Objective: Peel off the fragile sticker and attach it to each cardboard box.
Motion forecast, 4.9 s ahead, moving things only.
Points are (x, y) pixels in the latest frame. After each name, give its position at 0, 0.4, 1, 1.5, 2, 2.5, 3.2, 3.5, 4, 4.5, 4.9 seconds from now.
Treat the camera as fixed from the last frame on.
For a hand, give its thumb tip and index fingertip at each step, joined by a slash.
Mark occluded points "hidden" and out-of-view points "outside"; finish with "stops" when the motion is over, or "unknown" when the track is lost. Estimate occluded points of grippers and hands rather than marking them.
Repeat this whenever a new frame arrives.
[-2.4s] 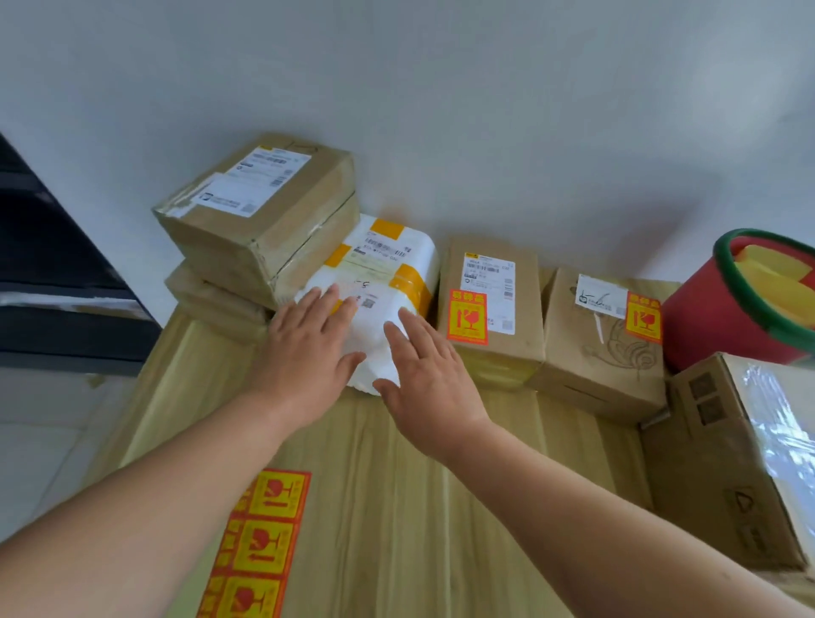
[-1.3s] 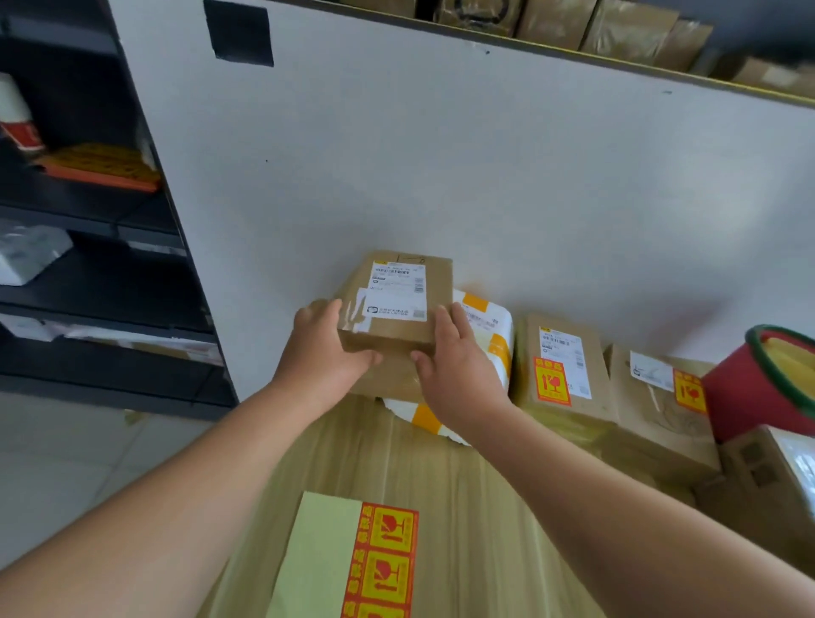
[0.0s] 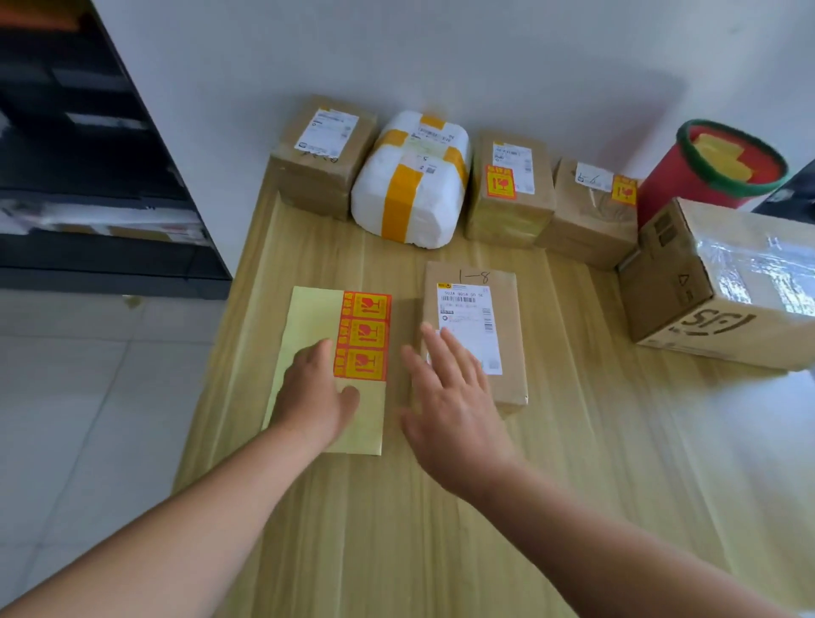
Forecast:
yellow sticker backing sheet: (331, 370) (331, 370) (329, 359) (322, 390) (451, 294) (498, 278) (536, 315) (544, 333) (526, 347) (511, 358) (541, 363)
left hand: (349, 385)/(332, 340) (297, 384)/(273, 355) (328, 380)/(298, 338) (337, 314)/(328, 346) (398, 284)/(452, 268) (532, 326)/(524, 247) (606, 255)/(627, 245) (626, 262)/(654, 231) (624, 259)/(632, 250) (607, 265)/(615, 264) (651, 265)/(654, 267)
right hand: (400, 420)/(410, 356) (339, 441)/(352, 383) (361, 414)/(349, 376) (389, 411)/(352, 358) (534, 296)/(564, 228) (582, 269)/(608, 208) (614, 274)/(605, 273) (617, 272)/(596, 279) (609, 263)/(601, 263) (593, 275)/(594, 283) (635, 268)/(637, 278)

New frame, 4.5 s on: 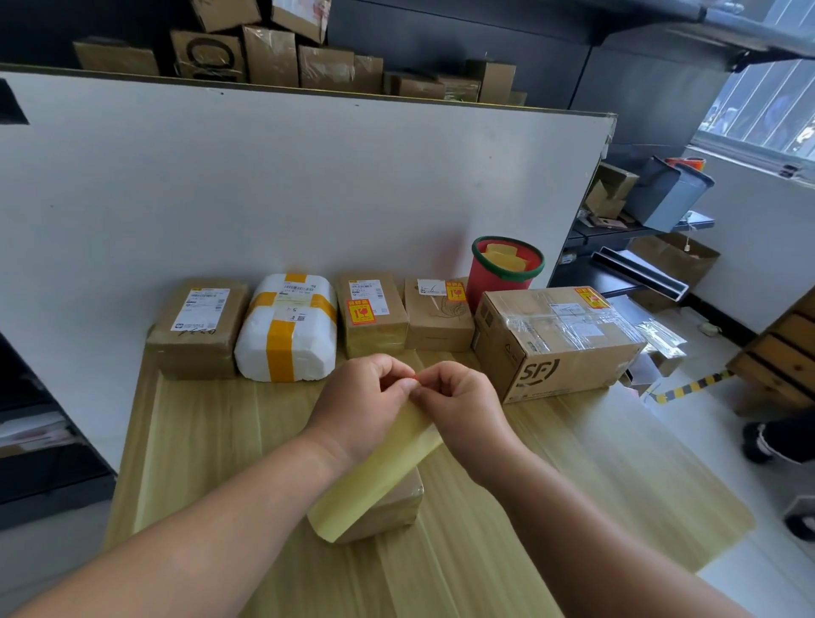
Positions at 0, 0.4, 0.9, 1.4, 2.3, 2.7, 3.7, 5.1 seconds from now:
yellow sticker backing sheet: (385, 461) (414, 455) (470, 420) (476, 426) (476, 476) stops
red and yellow fragile sticker: hidden hidden (451, 361) (440, 375) (440, 397) (409, 420) (390, 467) (396, 467)
red and yellow fragile sticker: hidden hidden hidden (466, 377) hidden hidden (472, 434) (472, 434)
left hand: (412, 377)/(417, 375) (439, 368)/(440, 369) (436, 341)/(446, 348) (415, 359)/(425, 357) (432, 398)/(444, 398) (387, 446)/(397, 434) (336, 468)/(329, 431) (366, 462)/(367, 438)
right hand: (407, 385)/(408, 391) (431, 372)/(435, 378) (484, 373)/(491, 374) (514, 407)/(522, 409) (445, 394)/(440, 399) (419, 416)/(423, 414) (405, 461)/(409, 458) (408, 454)/(409, 456)

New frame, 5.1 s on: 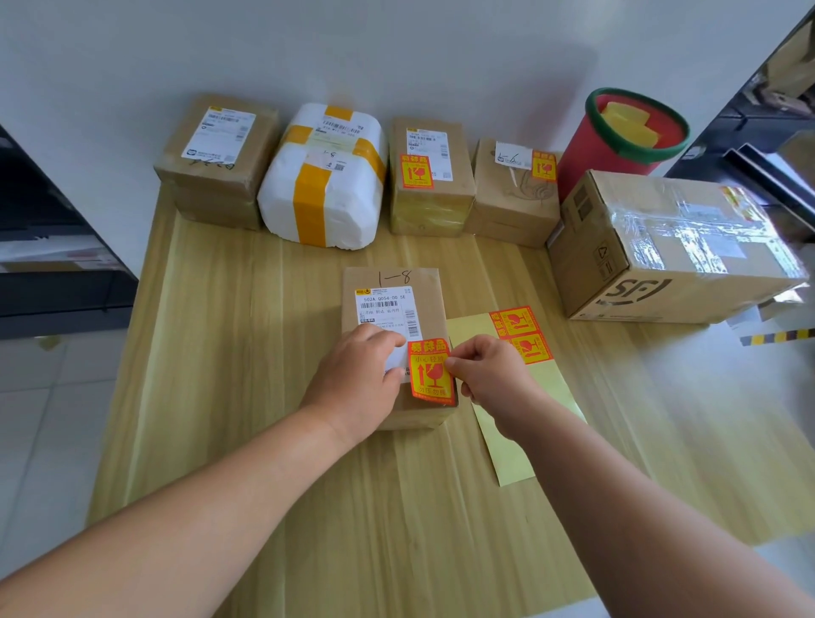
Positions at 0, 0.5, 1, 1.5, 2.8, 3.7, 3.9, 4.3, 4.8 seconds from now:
small cardboard box marked 1-8: (395, 339) (395, 339) (395, 339) (395, 339) (395, 339) (395, 339) (405, 335) (477, 278) (518, 268)
red and yellow fragile sticker: (430, 371) (430, 372) (430, 374) (433, 374) (430, 372) (430, 372) (440, 364) (518, 306) (555, 287)
left hand: (396, 360)/(401, 332) (406, 361)/(408, 334) (410, 359)/(412, 336) (416, 365)/(410, 371) (402, 440)/(408, 398) (397, 416)/(397, 351) (412, 404)/(350, 317) (486, 347)/(420, 267) (529, 315)/(477, 251)
right hand: (449, 360)/(449, 362) (446, 360)/(452, 360) (437, 370)/(449, 358) (445, 360)/(439, 343) (437, 449)/(438, 396) (438, 431)/(451, 382) (442, 405)/(471, 348) (514, 335)/(526, 307) (551, 314)/(575, 285)

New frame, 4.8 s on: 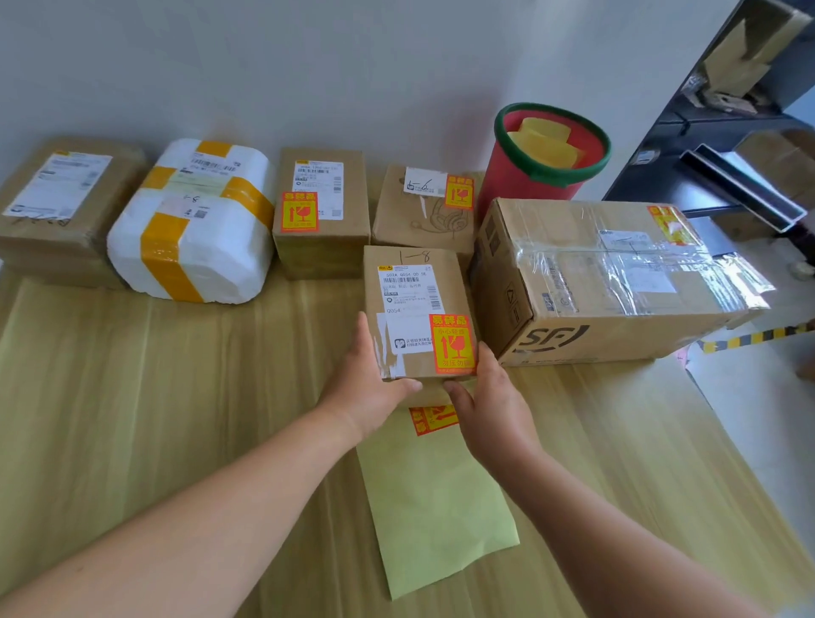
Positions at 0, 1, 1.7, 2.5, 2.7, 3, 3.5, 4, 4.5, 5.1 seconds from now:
yellow sticker backing sheet: (430, 484) (430, 484) (430, 484) (430, 484) (430, 484) (430, 484) (430, 484) (404, 596) outside outside
white foam box with orange tape: (194, 220) (194, 220) (189, 213) (175, 340) (179, 430) (192, 467) stops
red and yellow fragile sticker: (436, 418) (436, 418) (436, 418) (436, 418) (436, 418) (436, 418) (436, 418) (396, 479) (422, 491) (413, 512)
left hand: (420, 381)/(358, 305) (339, 347)/(286, 263) (164, 264)/(120, 201) (155, 438)/(119, 373) (159, 566)/(120, 490) outside/(141, 567) outside/(343, 564) outside/(393, 568) outside/(399, 576) outside/(402, 591)
right hand: (448, 376)/(480, 336) (365, 357)/(379, 295) (180, 269)/(224, 210) (192, 419)/(231, 338) (202, 534)/(242, 432) (315, 590)/(351, 499) outside/(408, 587) (460, 617)/(468, 567) (466, 578)/(460, 558) outside

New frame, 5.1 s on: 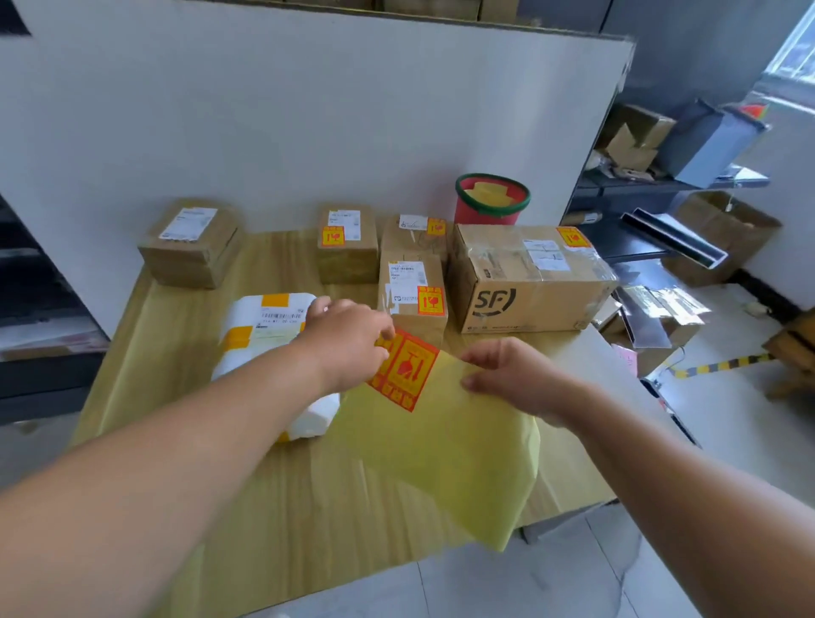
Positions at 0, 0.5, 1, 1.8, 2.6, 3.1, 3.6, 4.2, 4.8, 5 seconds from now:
yellow sticker backing sheet: (433, 427) (394, 392) (355, 343) (363, 382) (388, 364) (402, 422) (418, 470) stops
red and yellow fragile sticker: (405, 376) hidden hidden hidden (372, 306) (364, 331) (364, 343) (329, 329) (343, 326) (348, 355)
left hand: (387, 345)/(395, 340) (348, 308)/(348, 292) (336, 281)/(340, 280) (364, 271)/(368, 283) (329, 279)/(337, 285) (330, 317)/(341, 320) (330, 361)/(337, 345) (276, 345)/(279, 327) (230, 328)/(234, 308) (226, 347)/(233, 331)
right hand: (468, 388)/(444, 377) (386, 328)/(363, 311) (340, 277)/(340, 290) (358, 284)/(365, 289) (416, 324)/(422, 331) (445, 391)/(449, 396) (418, 382)/(421, 385) (321, 328)/(319, 332) (321, 324)/(314, 325) (326, 353)/(319, 355)

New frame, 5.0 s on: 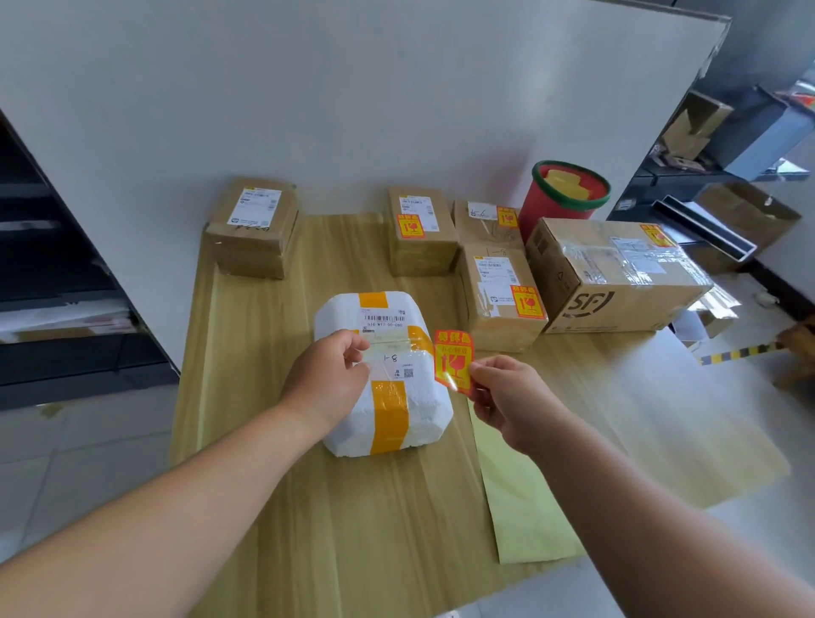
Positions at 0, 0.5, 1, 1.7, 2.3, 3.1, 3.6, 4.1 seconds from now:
red and yellow fragile sticker: (453, 361) (427, 371) (411, 369) (405, 376) stops
left hand: (367, 363)/(371, 345) (369, 372)/(371, 355) (383, 372)/(383, 355) (389, 374)/(388, 357) (397, 373)/(389, 353) (399, 378)/(392, 355) (401, 387)/(398, 362) (390, 426)/(388, 387)
right hand: (469, 369)/(467, 373) (445, 374)/(444, 379) (429, 370)/(427, 377) (422, 374)/(420, 378) (422, 374)/(420, 375) (414, 371)/(427, 368) (415, 376)/(407, 367) (418, 398)/(409, 376)

